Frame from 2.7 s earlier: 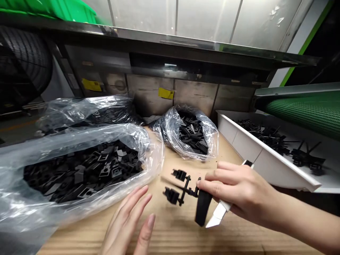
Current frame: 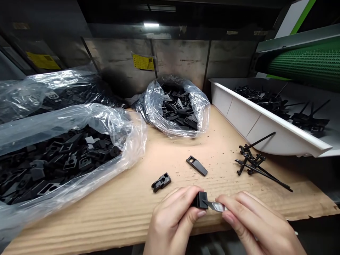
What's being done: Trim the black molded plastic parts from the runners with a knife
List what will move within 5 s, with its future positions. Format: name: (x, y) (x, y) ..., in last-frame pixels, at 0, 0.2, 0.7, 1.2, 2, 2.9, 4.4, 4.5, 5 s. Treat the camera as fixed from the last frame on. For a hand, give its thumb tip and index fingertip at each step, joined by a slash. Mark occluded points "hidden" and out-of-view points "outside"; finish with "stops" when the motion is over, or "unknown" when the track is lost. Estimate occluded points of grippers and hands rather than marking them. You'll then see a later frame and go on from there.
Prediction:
craft knife with white handle: (218, 207) (232, 183) (218, 200) (218, 202) (219, 206) (214, 213) (220, 217) (220, 217) (223, 204)
black hooked plastic clip: (200, 200) (204, 206) (204, 203) (201, 195) (195, 200) (200, 209) (203, 209) (203, 210) (207, 216)
left hand: (201, 204)/(207, 201) (204, 205)/(211, 203) (201, 209)/(211, 196) (203, 201)/(209, 192) (198, 204)/(200, 193) (196, 210)/(209, 203) (203, 210)/(213, 208) (203, 213)/(214, 211) (209, 218)/(215, 225)
right hand: (230, 212)/(217, 203) (239, 199)/(230, 187) (223, 204)/(217, 209) (220, 231)/(218, 245) (226, 218)/(216, 208) (221, 220)/(218, 238) (229, 229)/(211, 209) (230, 229)/(213, 215) (228, 216)/(218, 199)

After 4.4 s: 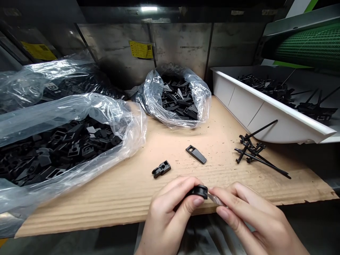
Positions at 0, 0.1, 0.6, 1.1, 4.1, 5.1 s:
craft knife with white handle: (215, 200) (215, 200) (219, 189) (215, 197) hidden (226, 193)
black hooked plastic clip: (199, 192) (199, 193) (203, 198) (204, 199) hidden hidden
black hooked plastic clip: (161, 169) (161, 169) (161, 169) (161, 169) (197, 182) (196, 185)
left hand: (199, 194)/(208, 191) (199, 196)/(209, 193) (204, 200)/(210, 206) (193, 205)/(210, 199) (196, 187)/(202, 174) (193, 190)/(194, 182)
right hand: (223, 210)/(207, 193) (224, 210)/(208, 198) (223, 199)/(214, 184) (222, 202)/(219, 216) unknown

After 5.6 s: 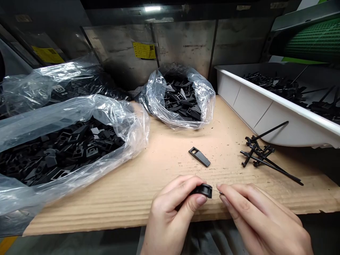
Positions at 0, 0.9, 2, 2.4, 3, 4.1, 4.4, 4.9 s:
craft knife with white handle: (221, 193) (219, 198) (227, 215) (230, 221) (228, 210) (271, 217) (260, 217) (257, 210)
black hooked plastic clip: (203, 190) (205, 197) (212, 205) (211, 200) (217, 208) (214, 204) (207, 195) (175, 184)
left hand: (202, 194)/(211, 189) (199, 198)/(212, 193) (199, 203)/(218, 199) (196, 203)/(214, 197) (200, 211)/(218, 204) (210, 209)/(220, 199) (203, 198)/(216, 189) (164, 185)/(170, 171)
right hand: (228, 203)/(217, 191) (228, 210)/(220, 220) (221, 233)/outside (245, 227)/(230, 226) (231, 222)/(237, 251) (241, 202)/(238, 210) (235, 206)/(228, 204) unknown

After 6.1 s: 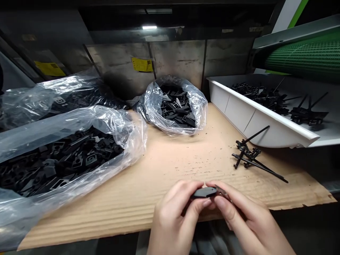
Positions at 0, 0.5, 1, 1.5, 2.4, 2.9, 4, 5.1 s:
craft knife with white handle: (223, 193) (216, 193) (216, 194) (219, 182) (266, 207) (263, 196) (266, 205) (229, 209)
flat black lever with square hole: (205, 192) (204, 193) (205, 194) (205, 195) (195, 197) stops
left hand: (205, 204)/(208, 189) (202, 200)/(205, 196) unknown
right hand: (219, 198)/(206, 185) (225, 197)/(222, 207) (224, 197)/(220, 206) (215, 187)/(211, 189) (234, 211)/(212, 199) (225, 207)/(209, 197) (232, 208)/(209, 203) (230, 217)/(216, 198)

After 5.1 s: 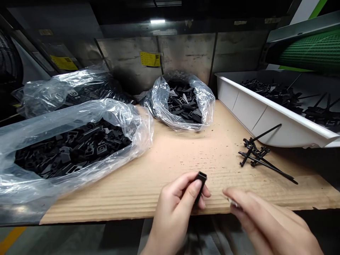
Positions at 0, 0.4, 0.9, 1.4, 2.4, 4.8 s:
craft knife with white handle: (233, 203) (214, 187) (221, 190) (221, 180) hidden outside
flat black lever with square hole: (199, 187) (203, 183) (202, 186) (203, 187) (201, 196) hidden
left hand: (201, 181)/(208, 181) (198, 186)/(211, 181) (199, 186)/(209, 191) (202, 188)/(212, 195) (199, 186)/(204, 206) unknown
right hand: (234, 210)/(221, 191) (223, 198)/(212, 189) (226, 194)/(217, 185) (230, 188)/(221, 182) (215, 228)/(214, 241) (283, 91)/(283, 86)

